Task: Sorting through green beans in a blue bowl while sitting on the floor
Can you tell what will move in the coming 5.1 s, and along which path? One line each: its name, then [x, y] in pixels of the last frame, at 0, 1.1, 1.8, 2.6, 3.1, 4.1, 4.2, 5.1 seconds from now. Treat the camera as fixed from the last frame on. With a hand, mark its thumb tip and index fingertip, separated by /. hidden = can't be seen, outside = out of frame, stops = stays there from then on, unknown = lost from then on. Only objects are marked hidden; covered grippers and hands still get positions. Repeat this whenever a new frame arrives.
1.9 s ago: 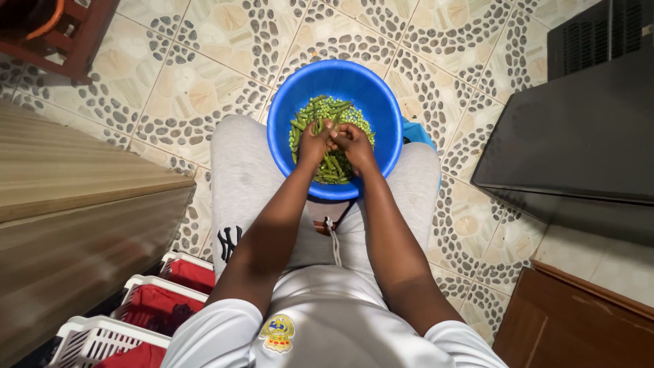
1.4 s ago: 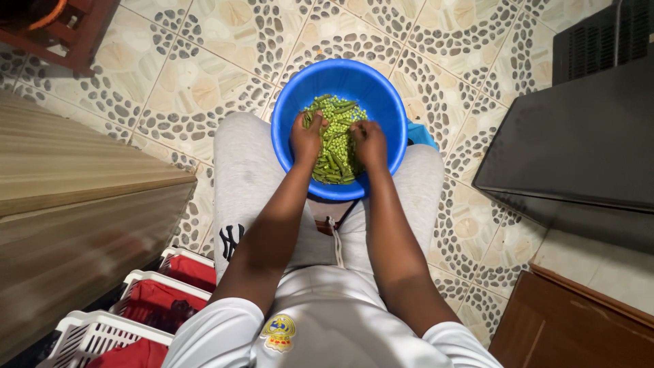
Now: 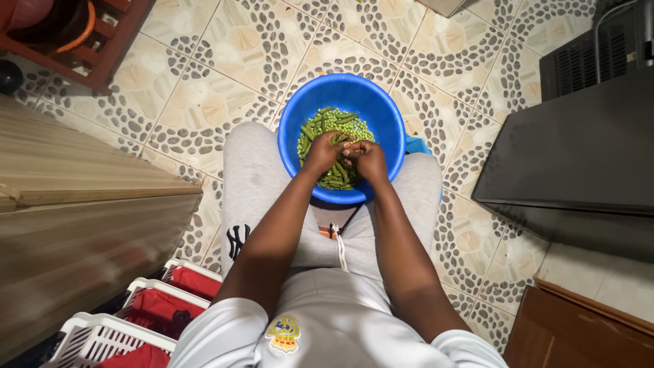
left hand: [349, 143]/[348, 137] [352, 135]/[350, 136] [346, 139]/[341, 137] [345, 138]/[342, 135] [342, 131]/[342, 130] [342, 133]/[338, 132] stops
right hand: [343, 152]/[346, 148] [359, 130]/[350, 147] [341, 151]/[340, 148] [343, 150]/[346, 156] [351, 142]/[347, 144] stops

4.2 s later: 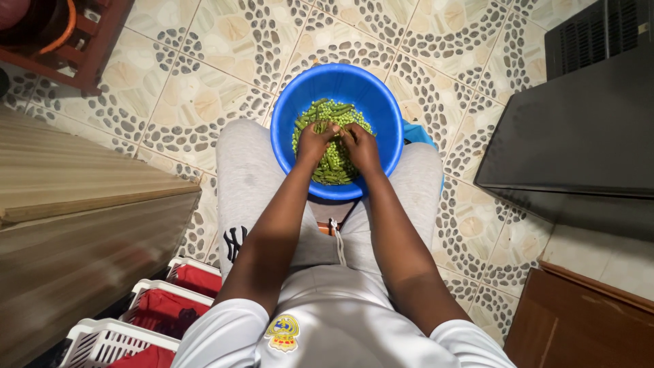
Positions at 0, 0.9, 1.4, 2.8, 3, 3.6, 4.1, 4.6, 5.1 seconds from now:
handful of green pea pods: [323, 128] [323, 129] [310, 124] [327, 132] [321, 127] [325, 127] [329, 128] [321, 124] [322, 125]
left hand: [339, 125]/[333, 124] [336, 129]/[334, 125] [316, 114]/[318, 117] [335, 128]/[328, 126] [328, 122]/[326, 123] [342, 125]/[338, 126] [337, 130]/[334, 126] [334, 123]/[331, 120] [341, 122]/[336, 120]
right hand: [342, 131]/[341, 131] [344, 130]/[340, 132] [362, 134]/[356, 125] [343, 129]/[344, 127] [345, 130]/[342, 120] [346, 127]/[349, 122] [345, 125]/[346, 117] [351, 129]/[355, 123] [337, 132]/[341, 123]

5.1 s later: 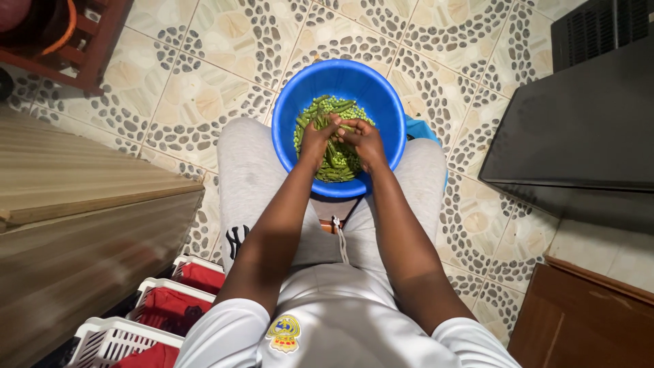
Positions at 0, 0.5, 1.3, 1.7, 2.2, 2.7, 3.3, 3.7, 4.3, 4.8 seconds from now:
handful of green pea pods: [323, 122] [311, 123] [333, 130] [333, 131] [331, 131] [322, 131] [308, 120] [308, 119] [335, 130] [343, 138]
left hand: [342, 119]/[337, 116] [334, 128]/[319, 120] [341, 130]/[340, 134] [342, 130]/[339, 130] [339, 127]/[339, 135] [332, 123]/[331, 127] [313, 112]/[313, 116] [316, 106]/[306, 105] [345, 126]/[342, 126] [347, 142]/[349, 137]
right hand: [337, 129]/[342, 120] [342, 141]/[344, 134] [346, 124]/[347, 121] [352, 127]/[349, 123] [347, 129]/[340, 122] [334, 127]/[330, 130] [335, 140]/[327, 145] [349, 127]/[345, 119] [351, 123]/[353, 118] [359, 132]/[361, 136]

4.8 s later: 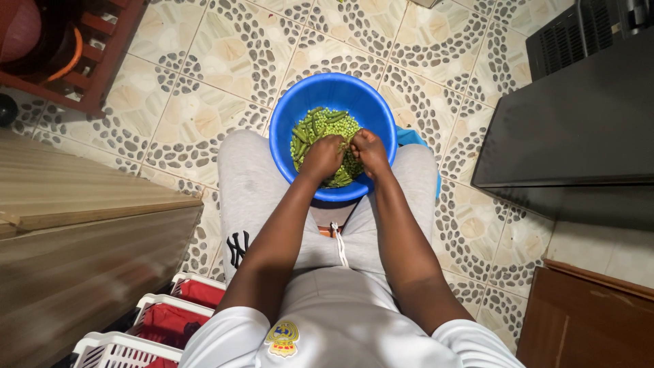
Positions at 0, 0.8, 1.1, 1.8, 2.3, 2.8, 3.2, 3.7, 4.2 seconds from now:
handful of green pea pods: [338, 144] [329, 142] [329, 140] [322, 138] [294, 125] [326, 140] [330, 139] [336, 144] [327, 141]
left hand: [342, 148]/[344, 144] [333, 138]/[331, 143] [334, 135]/[330, 134] [334, 133]/[328, 136] [306, 120]/[301, 120] [338, 141]/[336, 140] [342, 141]/[338, 139] [344, 146]/[339, 141] [333, 136]/[329, 136]
right hand: [353, 138]/[355, 141] [348, 139]/[344, 135] [344, 131]/[340, 129] [331, 139]/[330, 137] [327, 146]/[319, 138] [342, 140]/[342, 132] [347, 139]/[346, 136] [351, 139]/[351, 142] [341, 132]/[340, 138]

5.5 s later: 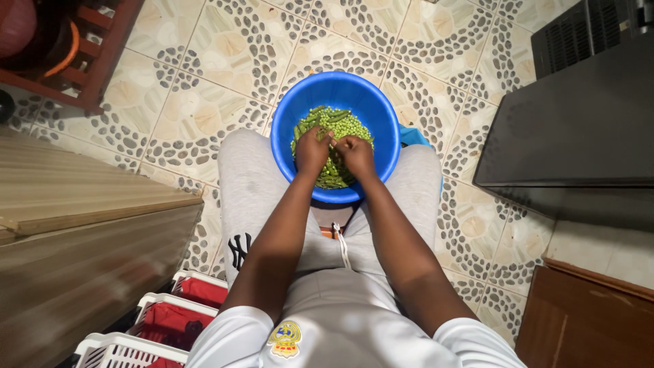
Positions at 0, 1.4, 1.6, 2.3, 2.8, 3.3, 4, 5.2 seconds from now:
left hand: [329, 131]/[323, 129] [350, 141]/[345, 135] [344, 135]/[341, 136] [325, 125]/[330, 132] [324, 124]/[320, 135] [338, 129]/[335, 135] [334, 133]/[330, 133] [332, 132]/[327, 132]
right hand: [333, 143]/[334, 146] [348, 131]/[346, 133] [347, 132]/[346, 134] [348, 130]/[345, 126] [330, 150]/[333, 147] [338, 143]/[334, 141] [337, 144]/[337, 146] [339, 133]/[343, 139]

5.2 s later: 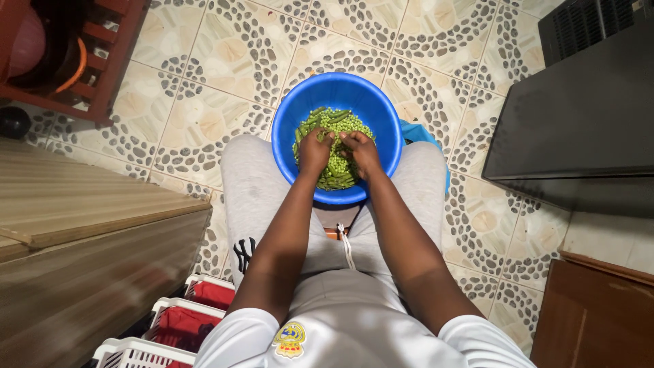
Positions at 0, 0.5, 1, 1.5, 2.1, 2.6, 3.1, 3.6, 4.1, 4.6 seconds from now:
handful of green pea pods: [323, 136] [323, 138] [321, 136] [324, 135] [327, 139] [336, 142] [333, 145] [328, 143] [329, 138] [334, 144]
left hand: [332, 132]/[327, 132] [341, 134]/[339, 136] [332, 135]/[327, 134] [336, 138]/[320, 120] [341, 137]/[340, 131] [348, 134]/[348, 138] [329, 127]/[331, 129] [331, 127]/[330, 130] [349, 134]/[342, 137] [343, 145]/[341, 145]
right hand: [340, 133]/[344, 138] [345, 129]/[342, 141] [338, 135]/[341, 130] [336, 141]/[338, 132] [343, 135]/[345, 127] [355, 125]/[346, 126] [344, 111]/[336, 100] [350, 131]/[348, 128] [344, 150]/[344, 148] [341, 157]/[347, 165]

